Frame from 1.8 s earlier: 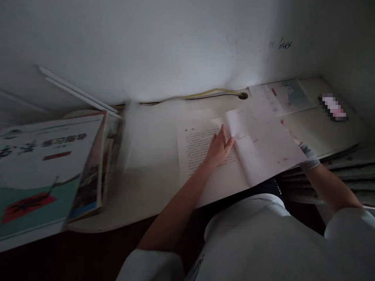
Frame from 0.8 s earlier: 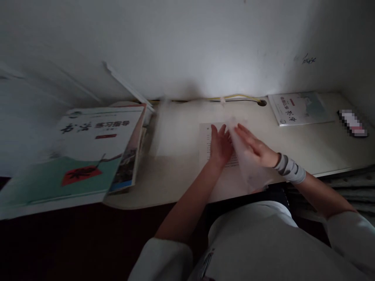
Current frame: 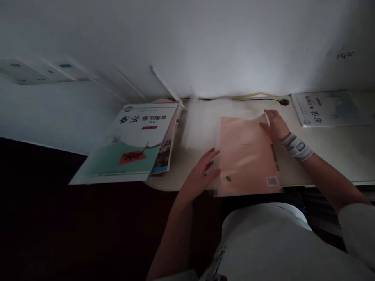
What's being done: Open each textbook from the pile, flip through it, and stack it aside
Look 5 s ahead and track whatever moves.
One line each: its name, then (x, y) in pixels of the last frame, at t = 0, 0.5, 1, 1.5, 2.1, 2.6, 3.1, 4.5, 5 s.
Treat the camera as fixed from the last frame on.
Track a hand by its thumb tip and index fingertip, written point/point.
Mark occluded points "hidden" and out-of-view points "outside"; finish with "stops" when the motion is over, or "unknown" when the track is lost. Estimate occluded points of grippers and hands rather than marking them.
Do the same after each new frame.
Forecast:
pink history textbook in clear plastic cover: (247, 155) (260, 148) (258, 153) (258, 152) (271, 154) (276, 165) (280, 161) (271, 144) (301, 128)
left hand: (221, 168)/(220, 153) (233, 164)/(227, 147) (233, 168)/(221, 152) (234, 174)/(228, 153) (305, 167)/(320, 154) (303, 144)/(314, 142) (275, 177)/(281, 168) (241, 157)/(227, 142) (253, 151)/(248, 151)
right hand: (258, 124)/(260, 116) (280, 117)/(280, 111) (253, 192)/(244, 168) (263, 192)/(254, 177) (293, 188)/(298, 184) (309, 186)/(310, 184) (301, 191)/(306, 165) (297, 136)/(295, 129) (343, 133)/(331, 124)

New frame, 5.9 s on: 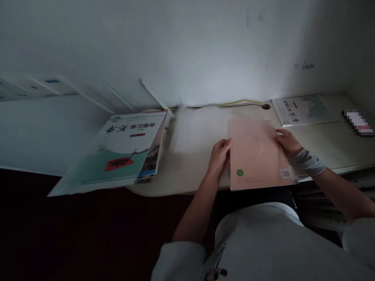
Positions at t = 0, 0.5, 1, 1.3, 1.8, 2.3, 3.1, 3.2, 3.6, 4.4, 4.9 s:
pink history textbook in clear plastic cover: (258, 153) (275, 138) (277, 147) (278, 150) (277, 149) (276, 149) (270, 147) (270, 148) (269, 149) (263, 147) (262, 147)
left hand: (233, 139)/(229, 147) (275, 107)/(266, 121) (205, 134)/(199, 141) (211, 144)/(205, 132) (244, 158)/(237, 145) (267, 169)/(259, 152) (246, 151)/(242, 141) (244, 154)/(240, 142) (238, 158)/(225, 145) (240, 160)/(236, 149) (227, 162)/(233, 152)
right hand: (273, 133)/(274, 129) (271, 130)/(266, 115) unknown

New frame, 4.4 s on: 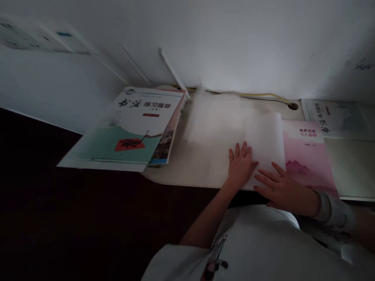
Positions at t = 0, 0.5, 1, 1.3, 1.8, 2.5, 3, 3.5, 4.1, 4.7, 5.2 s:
pink history textbook in clear plastic cover: (285, 155) (284, 155) (285, 154) (284, 154) (284, 156) (283, 154) (279, 154) (278, 153) (276, 154) stops
left hand: (255, 162)/(251, 149) (241, 162)/(249, 152) (237, 178)/(249, 162) (236, 180)/(247, 161) (237, 177)/(244, 159) (238, 173)/(244, 161) (254, 183)/(252, 162) (264, 184)/(277, 172) (272, 188)/(279, 175) (256, 184)/(266, 169) (272, 193)/(282, 180)
right hand: (266, 198)/(256, 187) (255, 190)/(245, 184) (253, 188)/(246, 178) (248, 191)/(241, 184) (248, 194)/(240, 186) (261, 145)/(261, 130) (258, 134)/(263, 119) (264, 125)/(266, 113) (258, 129)/(262, 117) (255, 135)/(258, 119) (254, 136)/(259, 122)

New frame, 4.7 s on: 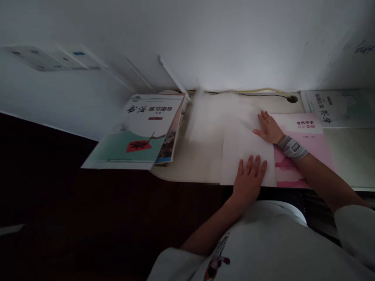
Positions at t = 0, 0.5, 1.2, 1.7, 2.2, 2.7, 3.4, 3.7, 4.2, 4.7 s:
pink history textbook in clear plastic cover: (274, 148) (274, 148) (273, 148) (303, 148) (301, 152) (296, 153) (297, 168) stops
left hand: (257, 177)/(266, 162) (273, 185)/(283, 173) (212, 155)/(208, 144) (287, 104)/(290, 98) (305, 128)/(295, 117) (305, 134)/(296, 120) (268, 140)/(260, 140) (286, 127)/(280, 128) (286, 126)/(283, 126) (286, 124)/(285, 124)

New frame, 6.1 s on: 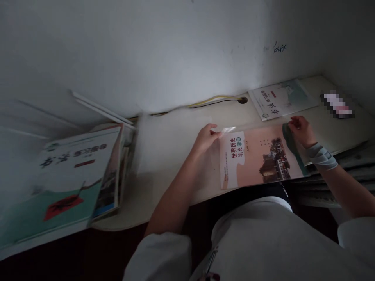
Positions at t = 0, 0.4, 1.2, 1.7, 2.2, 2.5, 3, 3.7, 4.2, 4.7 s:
left hand: (221, 134)/(219, 127) (218, 130)/(215, 124) (217, 125)/(216, 123) (224, 130)/(225, 133) (223, 130)/(226, 128) (266, 175)/(266, 154) (271, 176)/(268, 154) (224, 126)/(219, 119) (224, 131)/(224, 127) (226, 131)/(220, 137)
right hand: (290, 125)/(290, 119) (290, 125)/(292, 116) (297, 117)/(298, 117) (284, 125)/(283, 126) (282, 122)/(279, 125) (282, 123)/(279, 125) (282, 120)/(279, 121) (286, 113)/(288, 112) (291, 117)/(291, 115) (284, 118)/(291, 124)

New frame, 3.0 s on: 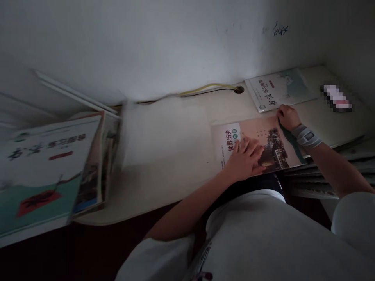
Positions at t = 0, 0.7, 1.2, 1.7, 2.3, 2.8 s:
left hand: (266, 170)/(264, 148) (218, 117)/(213, 110) (217, 123)/(218, 119) (220, 123)/(214, 129) (255, 132)/(254, 121) (232, 133)/(228, 121)
right hand: (279, 113)/(276, 114) (284, 106)/(286, 105) (288, 110)/(288, 108) (282, 111)/(288, 117) (259, 127)/(254, 120) (280, 124)/(279, 114)

